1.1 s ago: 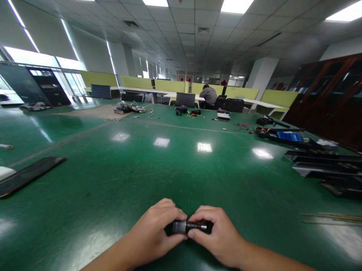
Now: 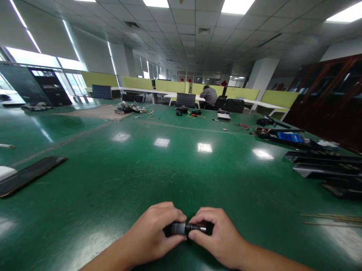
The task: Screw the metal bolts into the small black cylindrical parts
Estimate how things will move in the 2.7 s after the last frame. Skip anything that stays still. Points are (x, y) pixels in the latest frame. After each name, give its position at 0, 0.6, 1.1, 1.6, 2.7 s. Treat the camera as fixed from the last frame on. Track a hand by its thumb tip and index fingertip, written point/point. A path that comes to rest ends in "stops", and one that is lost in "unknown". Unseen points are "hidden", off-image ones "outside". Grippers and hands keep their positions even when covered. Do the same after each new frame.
black cylindrical part with metal bolt: (184, 228) (183, 227) (182, 226) (181, 224) (180, 222)
left hand: (181, 235)/(186, 224) (181, 235)/(185, 224) (180, 232)/(184, 223) (179, 231)/(183, 221) (177, 228)/(181, 219)
right hand: (192, 234)/(189, 230) (192, 233)/(191, 231) (194, 231)/(193, 230) (194, 229)/(194, 230) (194, 227)/(196, 227)

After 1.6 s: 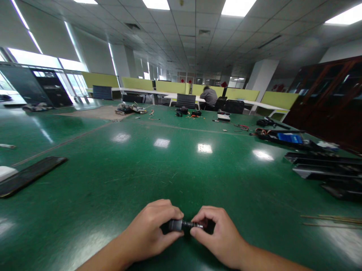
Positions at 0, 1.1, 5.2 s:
right hand: (194, 230)/(194, 230) (194, 228)/(196, 228) (194, 223)/(182, 231)

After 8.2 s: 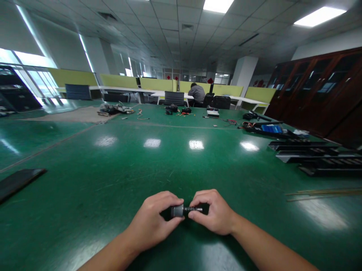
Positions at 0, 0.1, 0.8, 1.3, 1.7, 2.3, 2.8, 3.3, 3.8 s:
black cylindrical part with metal bolt: (182, 211) (181, 209) (179, 206) (177, 204) stops
left hand: (180, 215)/(184, 203) (179, 214)/(183, 203) (177, 211)/(181, 199) (175, 209)/(179, 197) stops
right hand: (191, 214)/(191, 212) (191, 213)/(191, 211) (193, 210)/(193, 209) (195, 208)/(194, 208) stops

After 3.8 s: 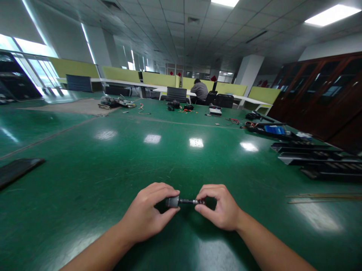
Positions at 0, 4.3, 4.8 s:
right hand: (197, 207)/(197, 205) (207, 220)/(192, 210) (199, 203)/(204, 206)

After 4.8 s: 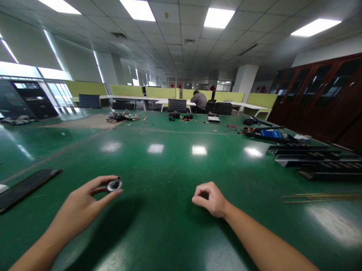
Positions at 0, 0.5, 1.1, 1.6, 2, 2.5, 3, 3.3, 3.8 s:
black cylindrical part with metal bolt: (115, 184) (180, 204) (183, 210) (183, 209) (182, 208) (182, 205) (179, 202) stops
left hand: (120, 190)/(117, 178) (178, 208)/(181, 199) (180, 215)/(185, 205) (181, 215)/(186, 204) (180, 214)/(184, 203) (180, 211)/(185, 200) (177, 208)/(182, 197) stops
right hand: (192, 200)/(197, 204) (203, 208)/(190, 187) (190, 218)/(186, 210) (188, 213)/(186, 209) (189, 211)/(187, 210) (190, 208)/(190, 207) (192, 206)/(191, 205) (194, 204)/(194, 204) (194, 204)/(194, 204)

